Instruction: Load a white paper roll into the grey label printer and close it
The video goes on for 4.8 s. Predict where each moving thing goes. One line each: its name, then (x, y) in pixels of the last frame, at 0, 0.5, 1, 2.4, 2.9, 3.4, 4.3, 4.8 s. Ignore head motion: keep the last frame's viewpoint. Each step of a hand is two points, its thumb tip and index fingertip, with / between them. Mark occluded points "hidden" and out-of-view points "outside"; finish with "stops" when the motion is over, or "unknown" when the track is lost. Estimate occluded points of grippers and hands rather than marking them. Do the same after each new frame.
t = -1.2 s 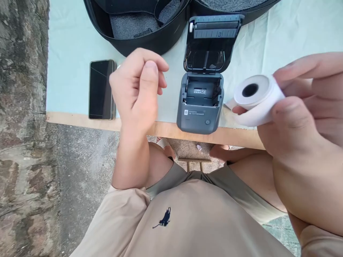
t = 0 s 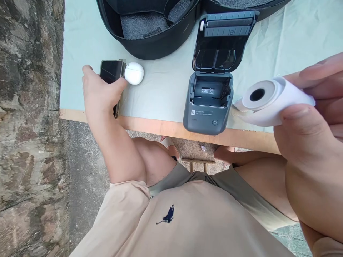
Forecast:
grey label printer: (208, 101) (208, 101) (208, 101) (215, 98) (211, 95) (234, 86) (247, 100) (250, 92)
thick white paper roll: (274, 101) (246, 111) (246, 112) (243, 108) (227, 112) (275, 86) (266, 81) (244, 85)
left hand: (120, 87)/(91, 65) (241, 119)/(291, 98) (272, 134)/(248, 101) (200, 80)/(187, 107) (202, 81)/(189, 99) (214, 61)/(224, 71) (243, 80)/(241, 78) (235, 70)/(246, 73)
right hand: (275, 113)/(307, 78) (267, 109)/(263, 84) (243, 124)/(252, 101) (237, 122)/(245, 103) (221, 124)/(227, 112) (259, 109)/(290, 83) (271, 84)/(271, 71) (264, 92)/(252, 91)

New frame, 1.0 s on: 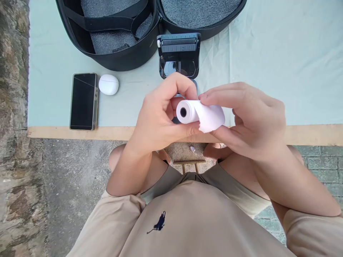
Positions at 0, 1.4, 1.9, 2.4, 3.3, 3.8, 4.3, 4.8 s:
grey label printer: (180, 84) (179, 104) (177, 102) (189, 94) (201, 105) (201, 99) (199, 93) (204, 99)
thick white paper roll: (199, 114) (203, 110) (193, 115) (215, 92) (218, 87) (202, 91) (202, 95) (205, 103)
left hand: (216, 130)/(199, 105) (166, 90)/(161, 113) (170, 90)/(163, 106) (172, 74)/(185, 80) (199, 87)/(200, 86) (191, 80)/(202, 82) (206, 102)/(195, 81) (202, 112)/(197, 82)
right hand: (204, 124)/(200, 106) (201, 123)/(203, 106) (190, 126)/(192, 115) (212, 111)/(221, 90) (223, 89)/(220, 79) (217, 96)/(208, 96) (214, 101)/(214, 87) (250, 68)/outside

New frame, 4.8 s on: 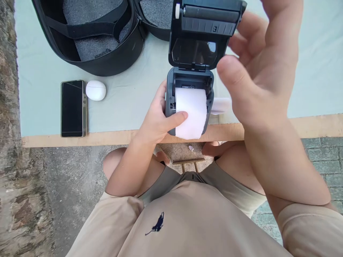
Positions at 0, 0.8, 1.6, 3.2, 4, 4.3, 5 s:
grey label printer: (190, 100) (186, 101) (185, 99) stops
thick white paper roll: (191, 104) (184, 125) (185, 122) (295, 41) (252, 76) (253, 78) (267, 72)
thin paper roll with wide black core: (221, 106) (221, 106) (221, 106) (221, 106) (221, 106) (221, 106) (219, 97)
left hand: (187, 113)/(182, 83) (175, 97)/(180, 83) (157, 85)/(178, 85) (159, 85)/(182, 85) (156, 84)/(181, 86) (156, 84)/(182, 85) (160, 85)/(181, 85)
right hand: (223, 69)/outside (198, 109)/(195, 84) (201, 105)/(195, 77) (289, 46)/(262, 60) (248, 89)/(249, 68) (242, 89)/(252, 62) (227, 104)/(218, 78)

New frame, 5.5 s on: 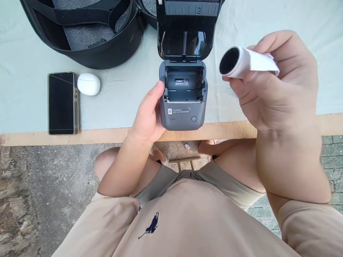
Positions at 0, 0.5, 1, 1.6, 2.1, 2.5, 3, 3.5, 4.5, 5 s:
grey label printer: (183, 94) (183, 97) (184, 99) (182, 96) (182, 95) (186, 94) (187, 98) (187, 97) (189, 98) (184, 95)
thin paper roll with wide black core: (248, 64) (193, 90) (197, 88) (182, 96) (184, 97) (189, 109) (187, 124) (188, 121) (192, 99) (242, 73)
left hand: (156, 79)/(182, 79) (168, 84)/(181, 80) (178, 89)/(183, 82) (173, 90)/(176, 83) (183, 100)/(177, 83) (186, 112)/(177, 84) (177, 96)/(178, 80) (156, 79)/(183, 82) (178, 90)/(186, 76) (169, 85)/(182, 79)
right hand: (241, 72)/(250, 62) (201, 93)/(199, 86) (201, 92)/(199, 84) (192, 110)/(189, 109) (194, 106)/(195, 85) (211, 87)/(207, 68) (193, 108)/(194, 66) (202, 96)/(197, 59) (200, 98)/(197, 88) (235, 91)/(237, 70)

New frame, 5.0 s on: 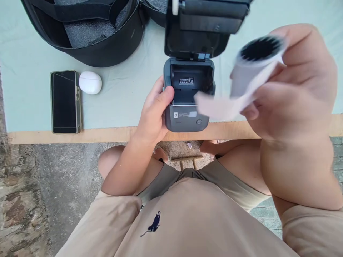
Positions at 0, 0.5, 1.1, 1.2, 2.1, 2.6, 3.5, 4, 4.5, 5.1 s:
thick white paper roll: (281, 66) (281, 66) (281, 66) (281, 66) (277, 40) (198, 81) (202, 81) (184, 95) (195, 101) (196, 121)
thin paper roll with wide black core: (255, 70) (236, 84) (223, 93) stops
left hand: (172, 83)/(187, 77) (164, 78)/(183, 75) (164, 77)/(182, 74) (164, 79)/(182, 73) (173, 80)/(184, 71) (175, 84)/(185, 71) (180, 87)/(185, 70) (176, 88)/(179, 77) (193, 115)/(181, 72) (189, 116)/(175, 65)

